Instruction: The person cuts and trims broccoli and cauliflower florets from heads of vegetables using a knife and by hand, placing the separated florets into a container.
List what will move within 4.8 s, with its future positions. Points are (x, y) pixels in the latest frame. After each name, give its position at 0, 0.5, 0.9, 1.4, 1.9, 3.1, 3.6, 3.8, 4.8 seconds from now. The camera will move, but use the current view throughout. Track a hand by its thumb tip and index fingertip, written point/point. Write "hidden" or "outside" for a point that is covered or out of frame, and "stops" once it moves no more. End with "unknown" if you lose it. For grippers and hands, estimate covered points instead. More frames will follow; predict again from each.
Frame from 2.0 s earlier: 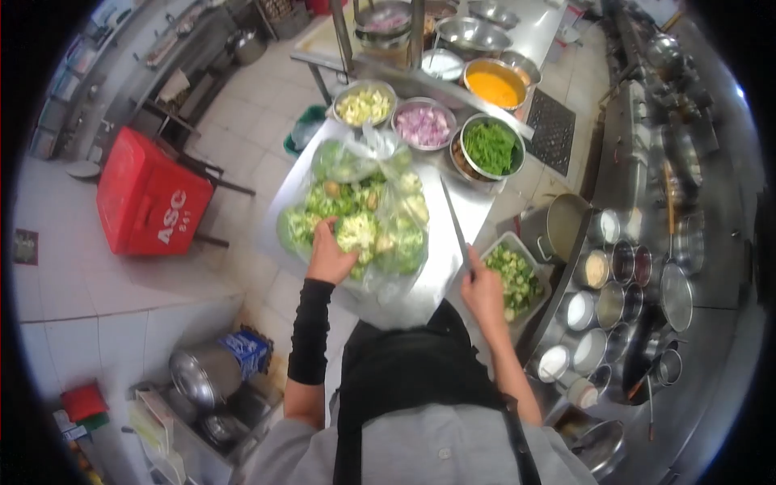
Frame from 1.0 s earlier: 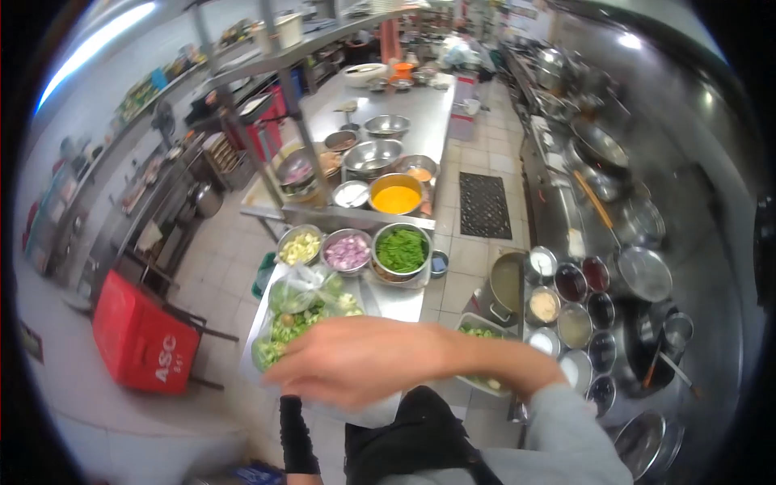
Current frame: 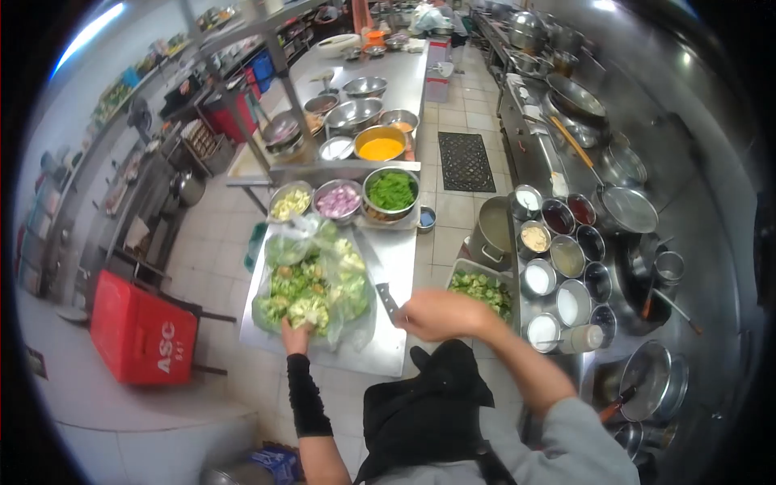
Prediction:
black-handled kitchen knife: (377, 276) (377, 276) (377, 276) (377, 276) (377, 276) (375, 265) (375, 284) (366, 303) (332, 280)
broccoli head: (308, 314) (314, 312) (311, 314) (312, 316) (313, 308) (296, 297) (310, 298) (312, 298) (296, 298)
left hand: (307, 325)/(288, 313) (302, 308)/(293, 302) (300, 306)/(293, 305) (300, 311)/(295, 304) (304, 306)/(295, 296) (292, 303)/(280, 289) (307, 297)/(287, 293) (307, 295)/(288, 290) (295, 310)/(277, 309)
right hand: (401, 325)/(407, 325) (368, 372)/(377, 368) (385, 321)/(393, 320) (384, 319)/(391, 319) (387, 312)/(392, 313) (384, 302)/(384, 285) (394, 295)/(405, 293) (389, 310)/(401, 309) (358, 295)/(367, 288)

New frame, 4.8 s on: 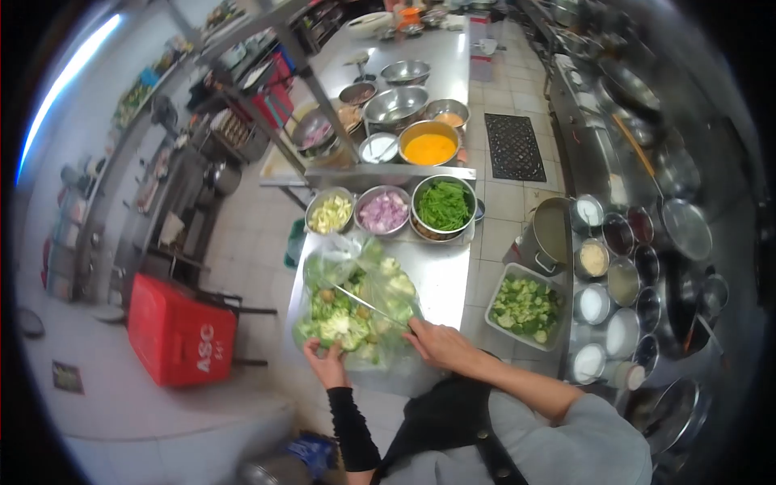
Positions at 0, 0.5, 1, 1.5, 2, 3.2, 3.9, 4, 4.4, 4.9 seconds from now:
black-handled kitchen knife: (378, 312) (401, 287) (411, 287) (391, 287) (385, 324) (365, 331) (388, 302) (399, 297) (398, 319) (394, 334)
broccoli head: (339, 330) (351, 324) (354, 325) (344, 323) (343, 324) (346, 321) (345, 317) (345, 317) (347, 319) (355, 319)
left hand: (339, 342)/(318, 340) (351, 344)/(329, 325) (354, 337)/(341, 327) (343, 336)/(332, 329) (339, 335)/(327, 330) (341, 332)/(329, 326) (316, 329)/(316, 326) (323, 323)/(320, 318) (340, 327)/(327, 321) (350, 322)/(334, 324)
right hand: (407, 339)/(417, 331) (443, 334)/(447, 321) (436, 337)/(447, 333) (410, 338)/(418, 341) (419, 356)/(407, 338) (416, 359)/(381, 334) (425, 336)/(400, 309) (434, 333)/(412, 306) (440, 350)/(414, 326) (453, 364)/(410, 344)

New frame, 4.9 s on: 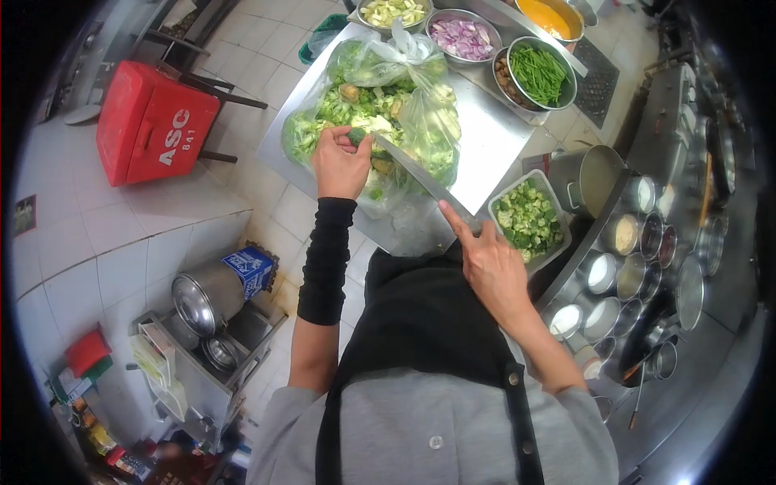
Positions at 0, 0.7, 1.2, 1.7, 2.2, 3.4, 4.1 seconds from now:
black-handled kitchen knife: (423, 177) (434, 159) (413, 173) (494, 137) (468, 142) (474, 154) (474, 154)
handful of broccoli florets: hidden hidden hidden (336, 176) (400, 191) (516, 251) hidden
left hand: (370, 138)/(348, 132) (369, 144)/(349, 138) (365, 146)/(347, 137) (328, 152)/(344, 140) (407, 169)/(416, 161) (426, 198)/(428, 174) (434, 210)/(439, 194)
right hand: (477, 251)/(446, 202) (473, 230)/(457, 176) (468, 232)/(440, 184) (515, 200)/(512, 153) (464, 190)/(466, 159) (526, 241)/(522, 242) (491, 246)/(492, 239)

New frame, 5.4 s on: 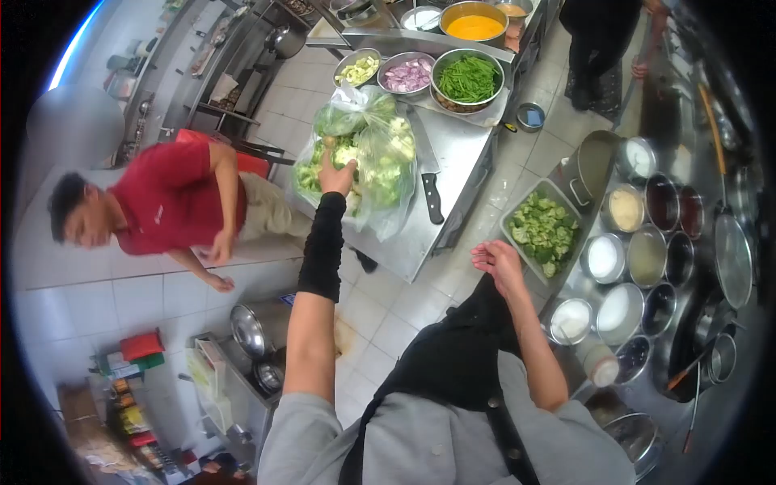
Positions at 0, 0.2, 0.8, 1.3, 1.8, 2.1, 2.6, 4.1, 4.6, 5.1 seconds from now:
black-handled kitchen knife: (426, 166) (426, 166) (418, 162) (412, 167) (353, 181) (338, 177) (301, 171) (414, 164) (416, 172) (416, 172)
broccoli head: (343, 156) (346, 156) (282, 193) (319, 181) (329, 163) (312, 163) (295, 172) (297, 183) (312, 178) (325, 182)
left hand: (352, 160)/(327, 151) (355, 164)/(332, 152) (281, 200)/(281, 182) (316, 178)/(312, 175) (330, 160)/(319, 161) (317, 163)/(305, 166) (289, 171)/(284, 173) (295, 186)/(302, 173) (324, 190)/(306, 162) (334, 192)/(318, 167)
right hand: (485, 241)/(480, 247) (500, 223)/(495, 230) (423, 196)/(433, 180) (420, 207)/(433, 208) (396, 218)/(399, 216) (391, 214)/(389, 208) (344, 195)/(344, 192) (421, 193)/(428, 177) (330, 170)/(332, 149) (340, 180)/(345, 167)

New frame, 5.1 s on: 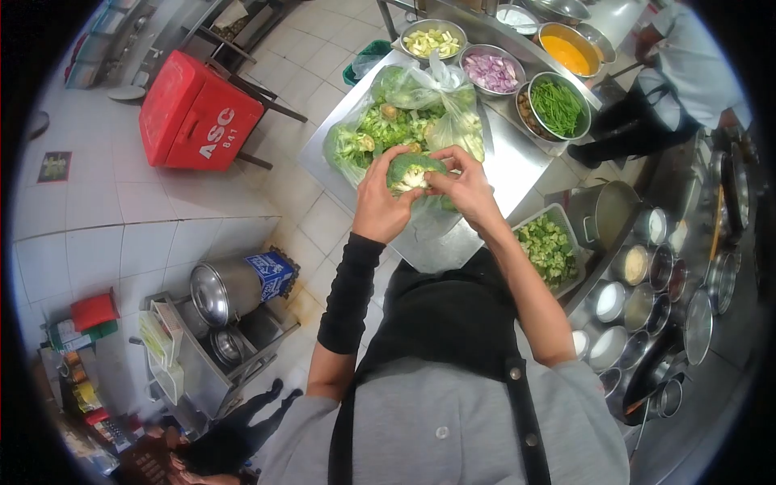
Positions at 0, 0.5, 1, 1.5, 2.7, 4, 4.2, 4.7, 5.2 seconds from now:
broccoli head: (415, 175) (391, 168) (398, 164) (406, 161) (385, 189) (385, 172) (389, 173) (394, 194) (383, 186)
small broccoli florets: hidden (491, 144) (435, 181) (429, 181) (542, 235) (535, 258) hidden hidden hidden
left hand: (418, 188)/(407, 150) (384, 158)/(379, 149) (404, 164)/(392, 149) (414, 168)/(388, 140) (383, 188)/(380, 185) (393, 180)/(379, 160) (397, 178)/(385, 161) (398, 199)/(391, 182) (385, 194)/(371, 174)
right hand: (426, 175)/(430, 159) (490, 139)/(502, 131) (417, 178)/(424, 163) (419, 186)/(425, 173) (537, 227)/(540, 218) (535, 249)/(536, 245) (529, 263)/(531, 260) (500, 226)/(496, 232) (347, 447)/(348, 424)

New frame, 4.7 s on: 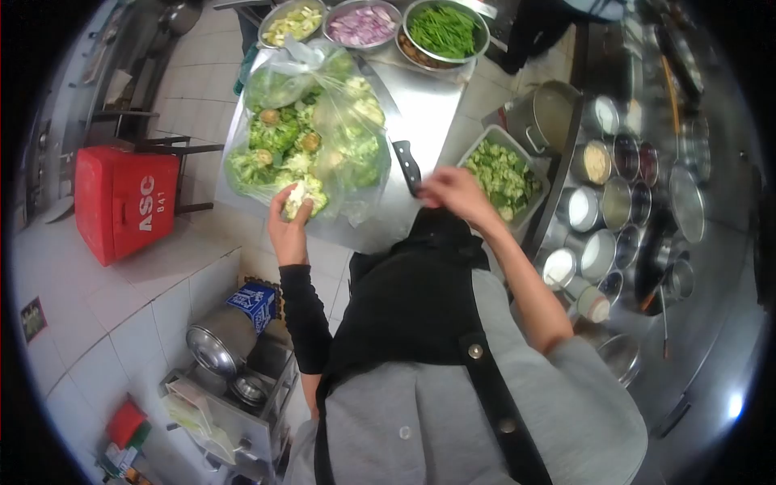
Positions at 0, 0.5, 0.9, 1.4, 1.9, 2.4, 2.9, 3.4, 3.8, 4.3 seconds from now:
black-handled kitchen knife: (396, 131) (396, 131) (398, 136) (421, 125) (330, 174) (290, 168) (341, 123) (403, 112) (354, 134) (350, 151)
broccoli head: (303, 198) (288, 196) (279, 185) (291, 158) (270, 168) (253, 174) (245, 182) (271, 177) (272, 178) (296, 184)
left hand: (308, 201)/(297, 186) (293, 203)/(273, 190) (276, 198)/(260, 184) (294, 165)/(270, 154) (280, 167)/(259, 155) (264, 175)/(243, 169) (248, 198)/(225, 177) (263, 184)/(252, 166) (268, 181)/(251, 159) (276, 193)/(285, 170)
right hand: (424, 183)/(423, 189) outside/(309, 465) (410, 180)/(416, 168) (435, 157)/(447, 148) (390, 209)/(403, 208) (367, 197)/(363, 191) (362, 156)/(372, 145) (420, 160)/(428, 152) (392, 187)/(398, 175) (390, 202)/(381, 175)

